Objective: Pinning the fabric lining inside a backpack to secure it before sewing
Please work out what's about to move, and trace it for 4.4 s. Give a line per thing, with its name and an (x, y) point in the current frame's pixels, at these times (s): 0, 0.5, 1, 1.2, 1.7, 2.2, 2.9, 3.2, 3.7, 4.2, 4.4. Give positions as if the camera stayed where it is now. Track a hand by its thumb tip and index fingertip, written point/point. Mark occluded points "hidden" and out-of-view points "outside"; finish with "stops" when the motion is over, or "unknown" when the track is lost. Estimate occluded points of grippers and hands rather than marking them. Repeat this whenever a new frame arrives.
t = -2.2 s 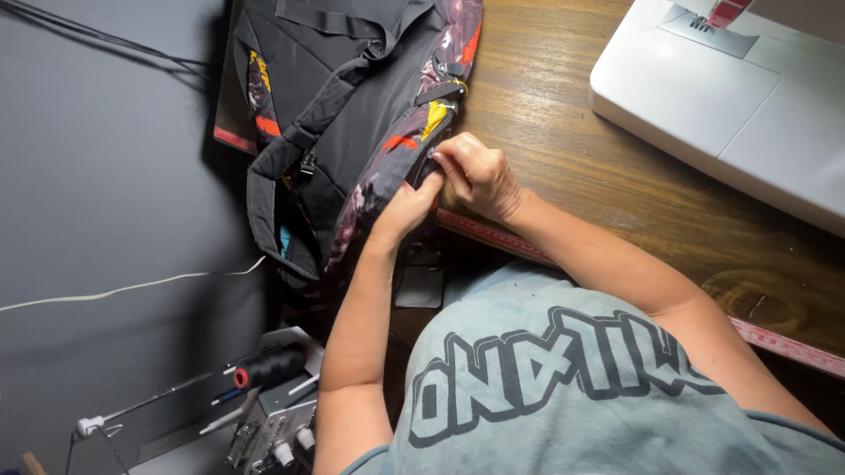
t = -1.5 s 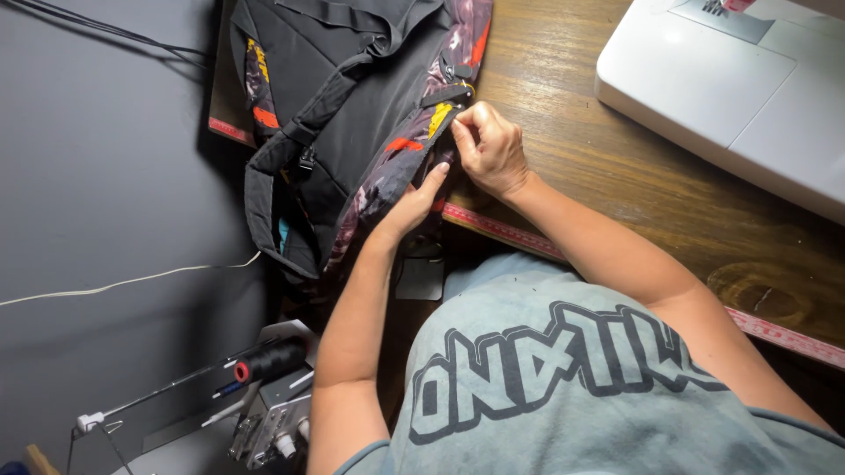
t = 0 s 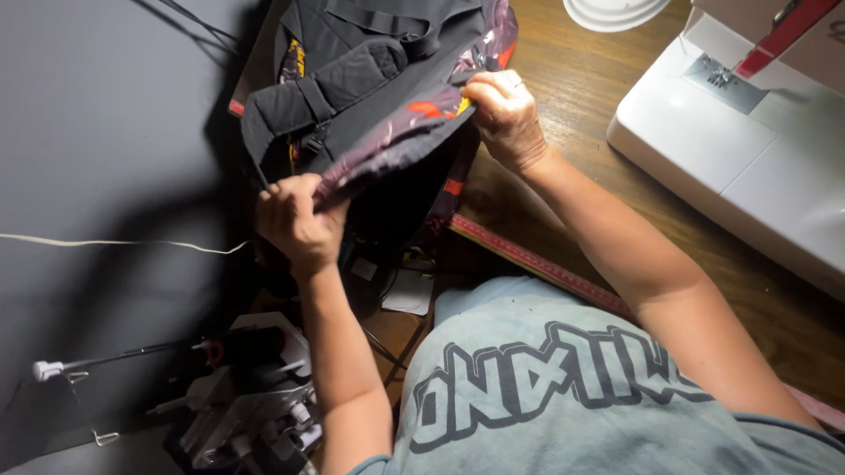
black backpack with colorful print: (376, 119) (326, 185) (414, 171) (418, 145) (410, 182) (410, 207) (408, 193) (412, 182) (414, 178) stops
right hand: (472, 99)/(465, 90) (462, 146)/(464, 133) (502, 186)/(500, 177) (517, 184)/(514, 180) (520, 202)/(518, 198) (521, 198)/(521, 205) (527, 117)/(531, 131) (554, 123)/(553, 136) (554, 135)/(546, 138) (533, 181)/(536, 178) (536, 182)/(536, 174)

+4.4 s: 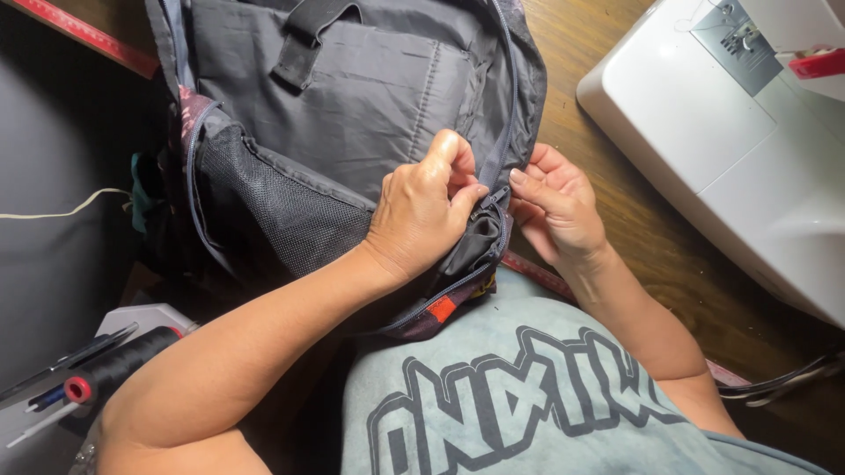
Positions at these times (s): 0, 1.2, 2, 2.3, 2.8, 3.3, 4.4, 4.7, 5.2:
black backpack with colorful print: (351, 161) (354, 150) (352, 94) (354, 93) (342, 85) (338, 74) (338, 75) (340, 75) (353, 80)
left hand: (481, 193)/(465, 169) (488, 109)/(557, 54) (507, 63)/(520, 18) (521, 57)/(521, 36) (524, 52)/(516, 40) (477, 118)/(475, 114) (479, 135)/(470, 112) (474, 111)/(574, 8) (556, 75)/(522, 15)
right hand: (512, 173)/(511, 158) (498, 168)/(510, 141) (493, 154)/(504, 136) (494, 157)/(500, 139) (493, 150)/(506, 133) (500, 137)/(503, 127) (495, 130)/(505, 119) (493, 133)/(507, 118) (490, 133)/(515, 119)

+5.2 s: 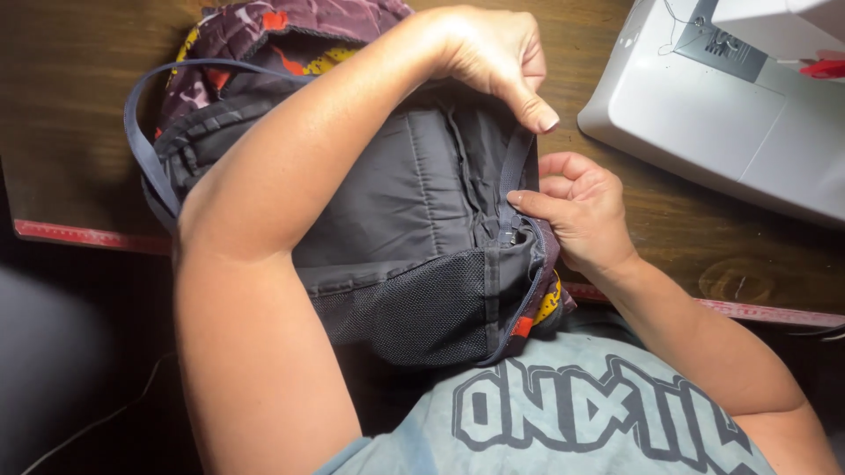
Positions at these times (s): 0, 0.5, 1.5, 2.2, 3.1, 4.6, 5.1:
black backpack with colorful print: (370, 198) (366, 208) (370, 200) (368, 200) (372, 204) (385, 177) (375, 167)
left hand: (559, 128)/(506, 89) (521, 188)/(529, 136) (523, 130)/(509, 113) (514, 165)/(507, 140) (348, 41)/outside (526, 21)/(505, 9) (515, 178)/(490, 139)
right hand: (511, 194)/(528, 171) (518, 200)/(535, 181) (522, 201)/(523, 173) (520, 200)/(522, 170) (518, 204)/(514, 159) (514, 188)/(515, 156) (511, 177)/(513, 146)

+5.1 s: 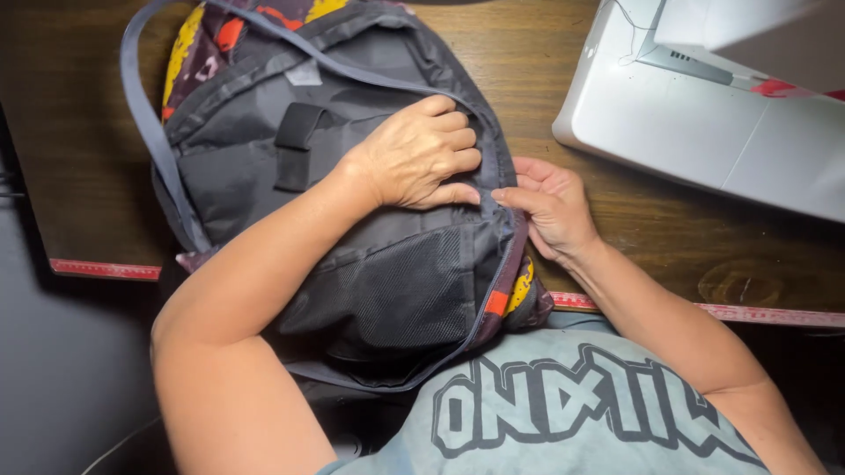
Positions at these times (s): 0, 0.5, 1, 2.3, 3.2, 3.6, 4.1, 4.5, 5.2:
black backpack with colorful print: (350, 198) (328, 209) (330, 270) (367, 255) (376, 262) (372, 251) (374, 252) (375, 254) (388, 243)
left hand: (479, 206)/(459, 165) (469, 202)/(445, 174) (456, 381)/(444, 363) (479, 217)/(445, 203) (464, 140)/(443, 151) (454, 151)/(432, 161) (469, 156)/(448, 154) (461, 157)/(430, 143) (464, 121)/(465, 90)
right hand: (488, 197)/(490, 164) (468, 194)/(473, 157) (443, 185)/(439, 149) (470, 144)/(477, 118) (477, 135)/(479, 114) (483, 128)/(492, 106) (477, 134)/(483, 113) (465, 153)/(482, 115) (468, 155)/(497, 107)

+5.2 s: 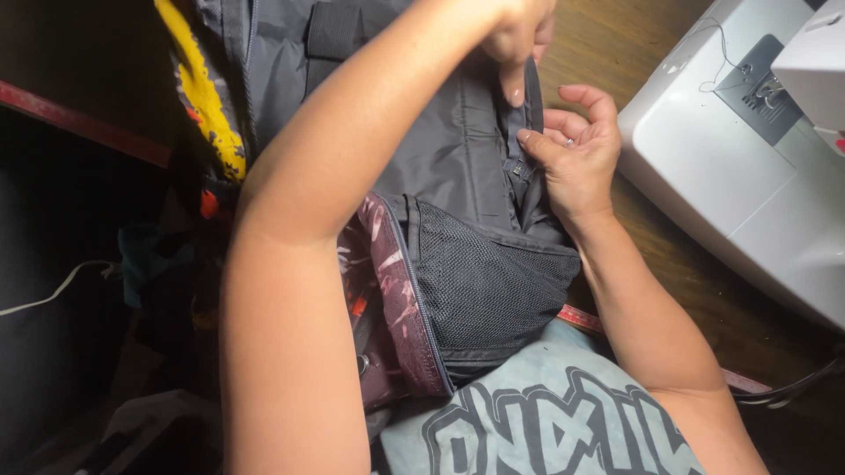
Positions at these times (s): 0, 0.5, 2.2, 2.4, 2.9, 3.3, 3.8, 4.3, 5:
black backpack with colorful print: (393, 198) (391, 184) (418, 145) (392, 147) (384, 164) (392, 165) (391, 170) (389, 171) (374, 172)
left hand: (511, 105)/(523, 75) (524, 111)/(519, 84) (519, 90)/(511, 90) (516, 94)/(503, 87) (522, 101)/(511, 85) (527, 102)/(516, 90) (523, 102)/(520, 93) (526, 104)/(534, 79) (548, 74)/(567, 30)
right hand: (520, 134)/(565, 98) (522, 129)/(572, 99) outside outside (805, 384)/(801, 380) unknown

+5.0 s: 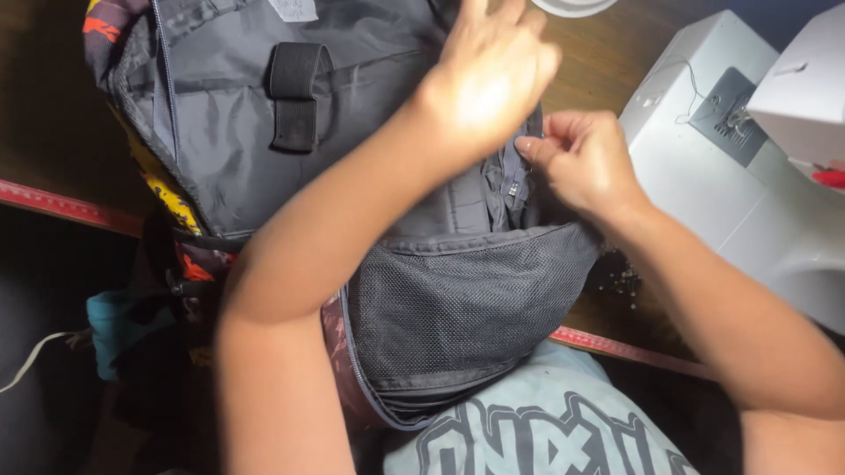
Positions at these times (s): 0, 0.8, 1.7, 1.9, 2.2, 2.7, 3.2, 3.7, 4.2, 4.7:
sewing pin: hidden (526, 169) (531, 158) (531, 166) (529, 159) (527, 157) (526, 161) (521, 139) (521, 148) (521, 157)
left hand: (522, 105)/(537, 62) (514, 162)/(498, 144) (499, 162)/(494, 157) (499, 163)/(495, 158) (499, 163)/(494, 155) (500, 163)/(478, 120) (492, 169)/(501, 115) (489, 165)/(500, 122) (491, 164)/(498, 120) (493, 164)/(504, 130)
right hand: (518, 140)/(550, 160) (517, 142)/(519, 144) (525, 127)/(521, 129) (517, 133)/(511, 138) (520, 126)/(515, 130) (522, 128)/(515, 127) (521, 133)/(522, 124) (516, 143)/(536, 144) (501, 162)/(517, 165) (525, 156)/(528, 156)

